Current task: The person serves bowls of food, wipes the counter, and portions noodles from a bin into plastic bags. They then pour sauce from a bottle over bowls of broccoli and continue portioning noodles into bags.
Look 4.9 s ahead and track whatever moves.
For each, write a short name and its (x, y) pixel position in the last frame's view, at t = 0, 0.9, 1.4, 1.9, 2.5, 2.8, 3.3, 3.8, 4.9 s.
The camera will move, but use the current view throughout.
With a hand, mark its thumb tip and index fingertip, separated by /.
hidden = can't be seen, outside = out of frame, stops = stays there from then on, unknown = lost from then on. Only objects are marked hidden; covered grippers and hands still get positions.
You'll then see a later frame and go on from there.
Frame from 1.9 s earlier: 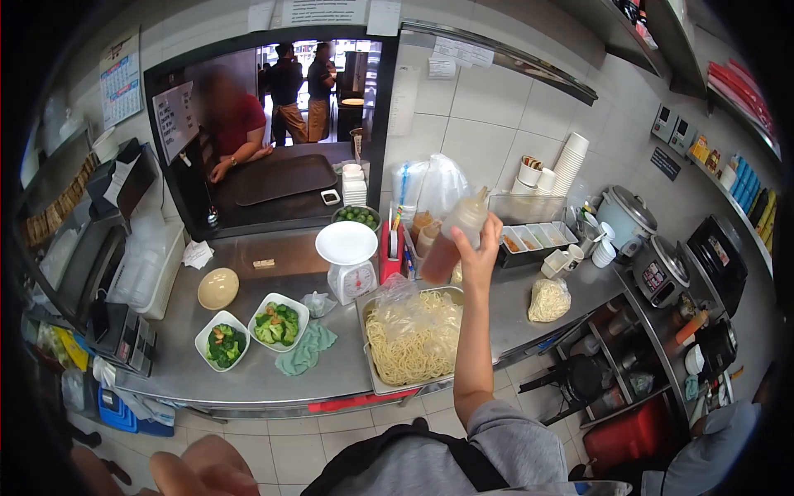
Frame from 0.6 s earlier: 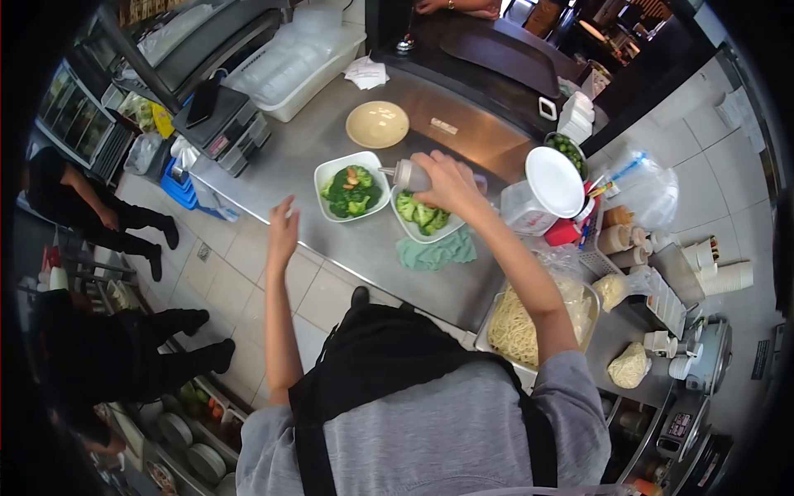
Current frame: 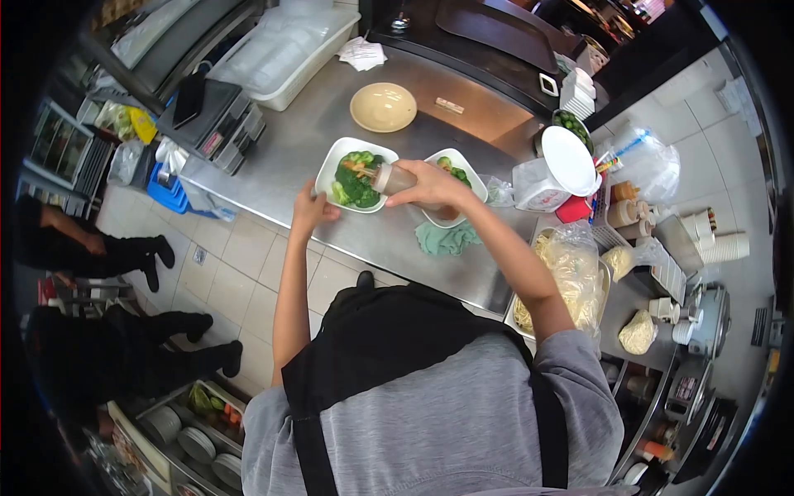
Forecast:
sauce squeeze bottle: (402, 181) (494, 207) (659, 219) (635, 233) stops
larger white bowl of broccoli: (452, 181) (452, 181) (452, 181) (452, 181) (453, 187) (438, 202) (437, 219) (443, 213) (450, 187)
green cloth: (447, 239) (447, 239) (447, 239) (447, 239) (447, 239) (493, 239) (474, 235) (474, 242) (453, 255)
left hand: (326, 192)/(322, 182) (337, 203)/(347, 209) (334, 197)/(353, 198) (430, 246)/(436, 231) (435, 212)/(429, 197) (406, 220)/(405, 207) (393, 229)/(401, 210) (400, 229)/(403, 212) (414, 213)/(418, 213)
right hand: (391, 207)/(392, 174) (485, 228)/(493, 200) (640, 207)/(662, 207) (626, 225)/(646, 234) (480, 230)/(483, 226) (518, 226)/(520, 223) (462, 194)/(467, 187) (463, 208)/(469, 202) (466, 232)/(467, 228)

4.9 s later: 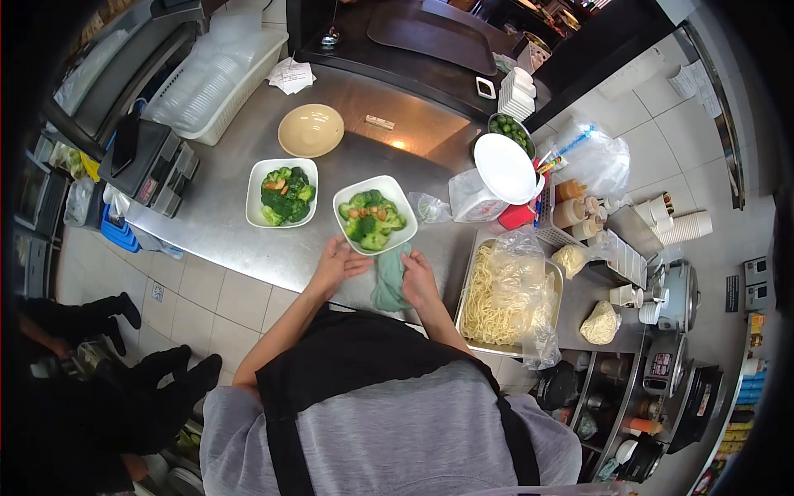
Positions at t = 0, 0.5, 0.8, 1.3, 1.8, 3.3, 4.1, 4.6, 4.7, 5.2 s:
larger white bowl of broccoli: (375, 216) (382, 219) (374, 214) (416, 80) (452, 27) stops
smaller white bowl of broccoli: (282, 193) (282, 193) (282, 193) (282, 193) (282, 193) (299, 192) (313, 197) stops
green cloth: (391, 279) (402, 281) (402, 275) (393, 278) (393, 277) (326, 242) (399, 246) stops
wooden clothespin: hidden hidden hidden hidden hidden hidden (273, 163) (345, 223) (341, 230) (348, 157)
left hand: (346, 242)/(351, 240) (352, 235)/(343, 217) (345, 233)/(347, 210) (404, 86)/(403, 78) (421, 70)/(423, 84) (257, 207)/(272, 205) (260, 172)/(259, 171) (329, 243)/(329, 231) (332, 248)/(332, 231) (294, 233)/(286, 215)
right hand: (402, 254)/(403, 249) (424, 255)/(428, 246) (426, 251)/(431, 240) (418, 252)/(419, 237) (419, 250)/(423, 236) (327, 215)/(325, 200) (418, 224)/(423, 209) (354, 223)/(349, 204) (349, 220)/(341, 209) (350, 142)/(349, 141)

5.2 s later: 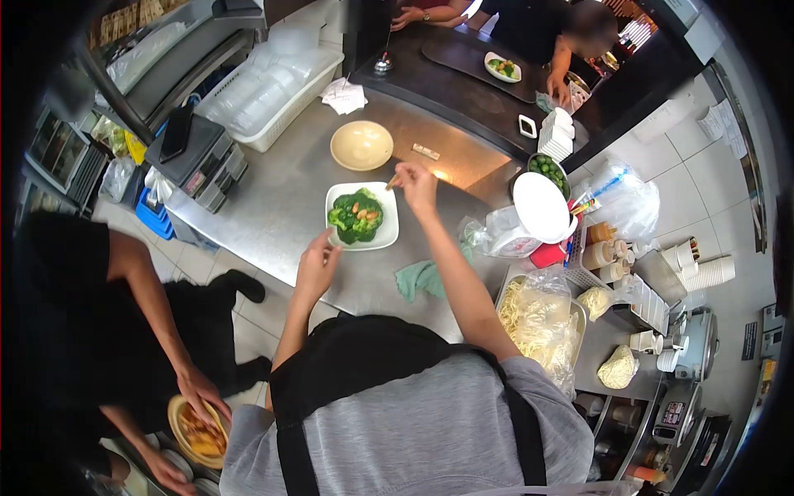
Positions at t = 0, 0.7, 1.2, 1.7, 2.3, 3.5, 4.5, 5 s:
smaller white bowl of broccoli: (361, 216) (313, 209) (299, 172) stops
empty beige bowl: (361, 145) (361, 145) (376, 151) (478, 176) (484, 168) stops
wooden clothespin: (393, 182) (334, 175) (316, 134) stops
left hand: (337, 247)/(331, 229) (292, 232)/(290, 226) (284, 200)/(273, 192) (310, 217)/(281, 202) (259, 266)/(261, 285) (370, 264)/(376, 261) (489, 313)/(487, 310) (566, 410)/(572, 403)
right hand: (397, 168)/(397, 167) (413, 212)/(411, 204) (388, 168)/(407, 155) (473, 189)/(483, 189) (377, 135)/(368, 128) (585, 329)/(583, 316) (550, 395)/(558, 385) (589, 391)/(590, 378)

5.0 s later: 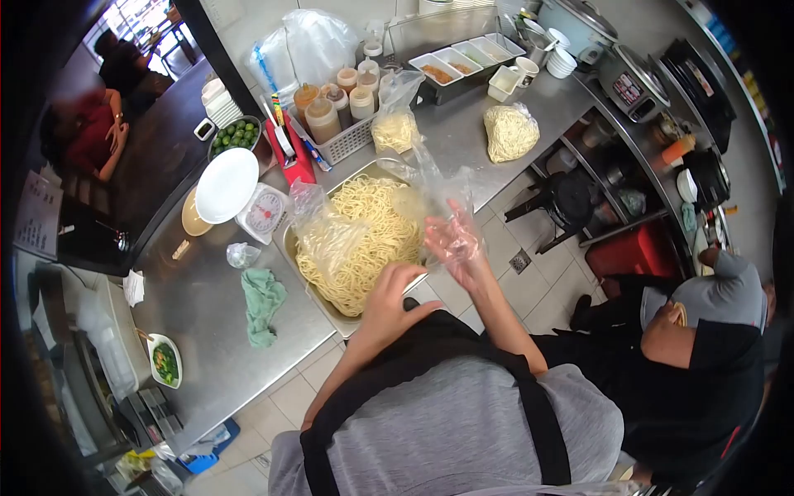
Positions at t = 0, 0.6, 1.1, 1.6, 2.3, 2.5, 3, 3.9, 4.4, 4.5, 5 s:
bunch of yellow noodles: (360, 243) (360, 243) (360, 243) (360, 243) (365, 235) (362, 232) (360, 211) (364, 206) (373, 236) (371, 233) (367, 200)
left hand: (428, 285)/(422, 274) (440, 259)/(436, 248) (464, 325)/(465, 318) (329, 269)/(332, 247) (341, 244)/(338, 234) (328, 239)/(325, 221) (350, 249)/(326, 204) (338, 253)/(321, 209) (350, 271)/(337, 235) (355, 262)/(342, 230) (338, 258)/(308, 211)
right hand: (451, 223)/(449, 202) (455, 208)/(431, 194) (502, 190)/(448, 161) (343, 253)/(339, 212) (383, 247)/(369, 214) (378, 224)/(364, 192) (373, 218)/(359, 184) (367, 187)/(343, 148) (393, 235)/(368, 201) (383, 252)/(365, 215) (371, 171)/(365, 124)

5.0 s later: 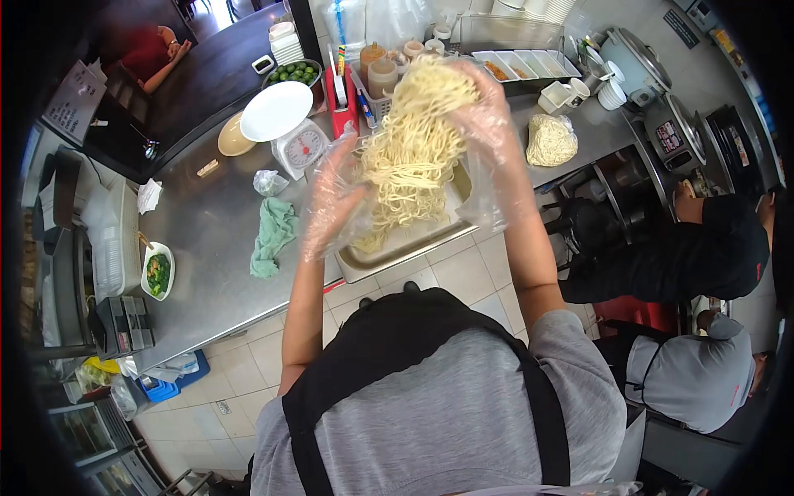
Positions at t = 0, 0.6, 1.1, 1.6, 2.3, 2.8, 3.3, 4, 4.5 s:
bunch of yellow noodles: (413, 146) (397, 193) (388, 197) (393, 194) (384, 195) (383, 200) (387, 204) (384, 209) (380, 210)
left hand: (371, 191)/(356, 141) (356, 186)/(352, 163) (352, 192)/(349, 166) (373, 198)/(364, 174) (365, 190)/(362, 170) (369, 190)/(361, 178) (369, 197)/(368, 183) (346, 205)/(339, 199) (353, 200)/(349, 185)
right hand: (432, 108)/(436, 71) (427, 179)/(417, 145) (415, 193)/(407, 172) (411, 195)/(398, 155) (386, 184)/(380, 169) (371, 196)/(366, 170) (382, 191)/(373, 177) (389, 190)/(392, 169) (378, 168)/(379, 166)

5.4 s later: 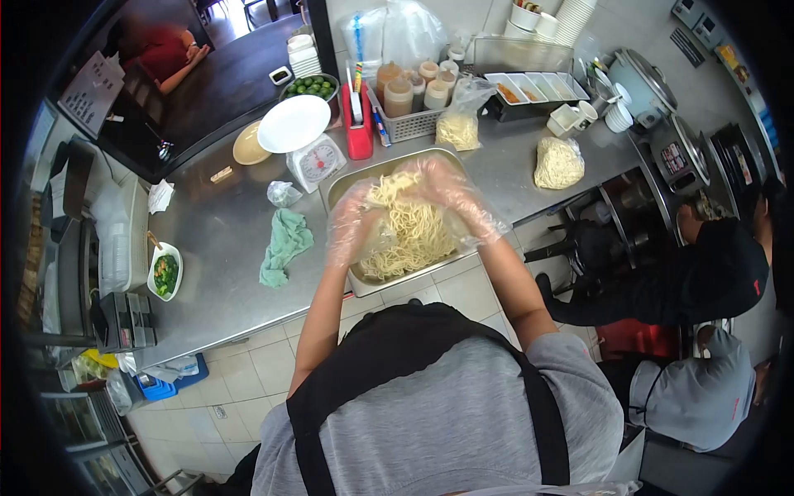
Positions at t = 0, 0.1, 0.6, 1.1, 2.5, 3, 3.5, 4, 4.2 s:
bunch of yellow noodles: (404, 221) (406, 213) (408, 217) (411, 184) (427, 152) (403, 174) (398, 183) (420, 206) (402, 220)
left hand: (384, 209)/(376, 188) (380, 203)/(370, 185) (374, 239)/(365, 192) (390, 225)/(370, 168) (376, 170)/(377, 128) (380, 138)/(375, 104) (378, 143)/(378, 111) (366, 205)/(372, 180) (378, 201)/(382, 169)
right hand: (403, 199)/(401, 180) (400, 183)/(406, 166) (436, 218)/(418, 175) (420, 168)/(410, 123) (477, 107)/(487, 68) (440, 187)/(442, 147) (414, 210)/(407, 178) (452, 164)/(438, 133) (404, 214)/(389, 177)

